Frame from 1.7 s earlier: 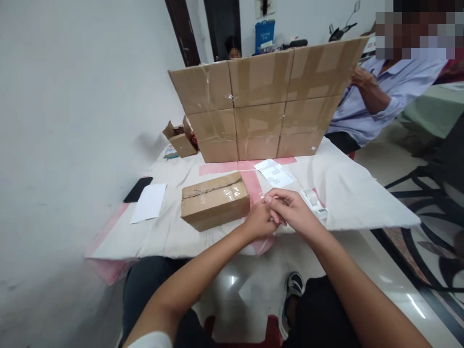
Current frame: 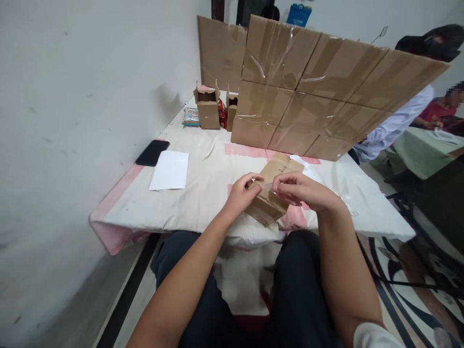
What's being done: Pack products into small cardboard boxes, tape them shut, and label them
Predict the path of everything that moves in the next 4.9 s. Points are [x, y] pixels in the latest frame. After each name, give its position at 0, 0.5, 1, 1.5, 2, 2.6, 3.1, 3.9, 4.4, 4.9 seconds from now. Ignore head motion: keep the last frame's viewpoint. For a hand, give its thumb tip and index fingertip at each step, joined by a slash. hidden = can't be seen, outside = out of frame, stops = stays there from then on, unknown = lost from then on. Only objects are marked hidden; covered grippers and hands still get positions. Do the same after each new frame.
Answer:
strip of clear tape: [267, 188] [263, 184] [261, 187] [262, 188] [263, 188] [276, 187] [277, 194] [278, 200] stops
right hand: [275, 190]/[280, 196] [265, 188]/[276, 195] [263, 191]/[271, 198] [268, 191]/[277, 204] [267, 192]/[281, 204] [284, 184]/[282, 179] [290, 199]/[301, 215] [291, 210]/[299, 222] [292, 210]/[302, 223] [296, 209]/[302, 225]

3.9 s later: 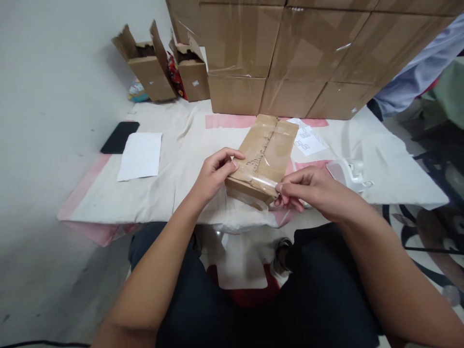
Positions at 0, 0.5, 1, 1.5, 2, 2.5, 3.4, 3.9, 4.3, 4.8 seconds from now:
closed small cardboard box: [262, 160] [263, 160] [263, 160] [263, 161] [265, 162] [254, 159] [231, 146] stops
strip of clear tape: [257, 179] [259, 178] [260, 179] [259, 181] [239, 182] [224, 172] hidden hidden hidden hidden
white sheet of labels: [307, 138] [307, 138] [307, 138] [307, 138] [307, 138] [307, 138] [302, 133] [294, 137] [290, 146] [275, 179]
left hand: [237, 165]/[243, 160] [239, 165]/[245, 161] [240, 166]/[245, 162] [237, 166]/[243, 162] [240, 161]/[231, 145] [224, 155]/[209, 135] [207, 163]/[209, 148] [201, 163]/[205, 149] [271, 203]/[284, 195] [279, 195]/[267, 175]
right hand: [273, 191]/[284, 206] [274, 191]/[289, 208] [278, 191]/[289, 209] [275, 192]/[284, 210] [242, 201]/[256, 217] [225, 190]/[238, 208] [305, 142]/[318, 137] [312, 148]/[317, 137] [308, 165]/[308, 149] [284, 186]/[284, 163]

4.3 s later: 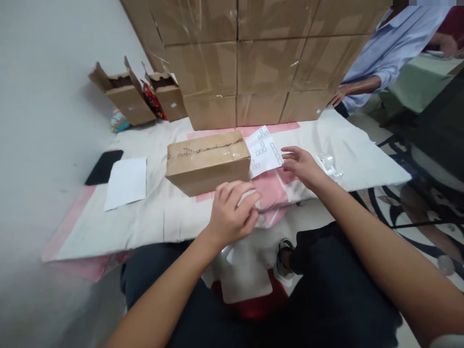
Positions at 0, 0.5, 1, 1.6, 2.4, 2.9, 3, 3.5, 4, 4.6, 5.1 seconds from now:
white sheet of labels: [264, 152] [251, 184] [239, 179] [236, 178] [266, 154] [276, 146] [275, 143] [277, 141] stops
left hand: [250, 207]/[259, 198] [256, 198]/[244, 183] [236, 192]/[232, 188] [230, 189]/[229, 190] [222, 183]/[225, 185] [232, 190]/[234, 194] [235, 193]/[237, 197] [228, 205]/[234, 211] [230, 205]/[234, 207] [232, 211]/[236, 212] [230, 194]/[230, 200]
right hand: [282, 166]/[280, 152] [258, 189]/[256, 169] [233, 191]/[234, 172] [231, 190]/[228, 174] unknown

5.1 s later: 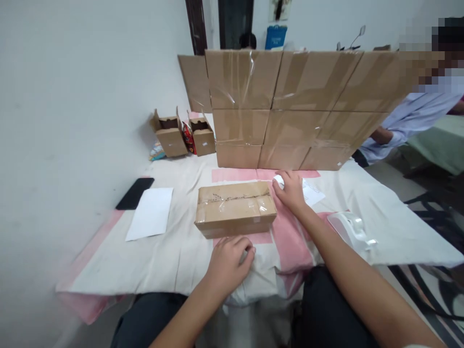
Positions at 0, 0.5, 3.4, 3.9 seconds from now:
small white label sticker: hidden [276, 254] [266, 270] [246, 250]
left hand: [252, 248]/[251, 254] [273, 255]/[266, 264] [256, 274]/[257, 268] [239, 252]/[236, 254]
right hand: [275, 182]/[274, 176] [286, 256]/[287, 259] [266, 284]/[270, 279] [242, 261]/[245, 258]

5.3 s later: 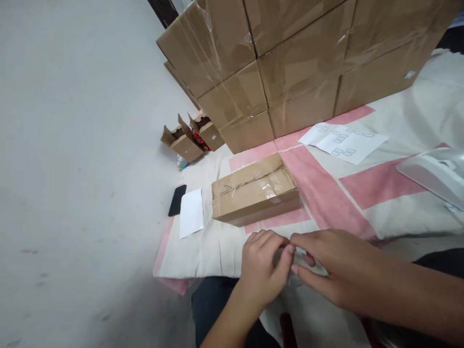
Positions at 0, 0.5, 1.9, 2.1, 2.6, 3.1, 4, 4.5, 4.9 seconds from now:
closed small cardboard box: [255, 190] [255, 190] [255, 190] [255, 190] [252, 192] [247, 191] [235, 187] [324, 115] outside
small white label sticker: [297, 251] [271, 248] [332, 210] [301, 177] [289, 174] hidden hidden hidden hidden
left hand: [289, 244]/[290, 252] [267, 243]/[269, 254] [295, 243]/[299, 243] [229, 214]/[221, 208] [228, 217]/[210, 202] [226, 213]/[207, 198] [206, 203]/[207, 184] [252, 204]/[248, 194] unknown
right hand: [299, 261]/[306, 265] [275, 259]/[281, 261] [331, 222]/[338, 231] [300, 178]/[296, 179] [292, 174]/[285, 174] [315, 227]/[299, 223] [256, 216]/[264, 147] [354, 132]/[451, 52] unknown

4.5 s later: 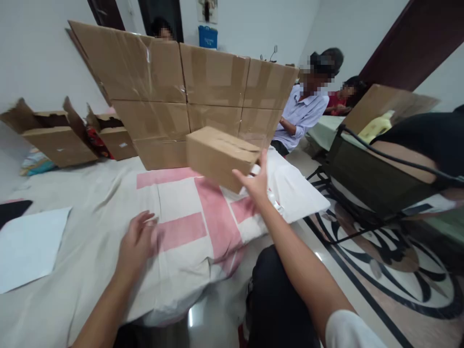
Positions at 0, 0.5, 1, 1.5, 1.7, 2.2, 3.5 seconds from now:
closed small cardboard box: [223, 159] [315, 183] [285, 160] [288, 159] [290, 158] [276, 146] [276, 146]
open small cardboard box: [52, 137] [52, 137] [52, 137] [52, 137] [52, 137] [52, 137] [31, 127]
light blue snack packet: [36, 162] [36, 162] [36, 162] [36, 162] [36, 162] [36, 162] [3, 154]
right hand: [233, 173]/[263, 150] [318, 194]/[354, 188] [283, 187]/[289, 182] unknown

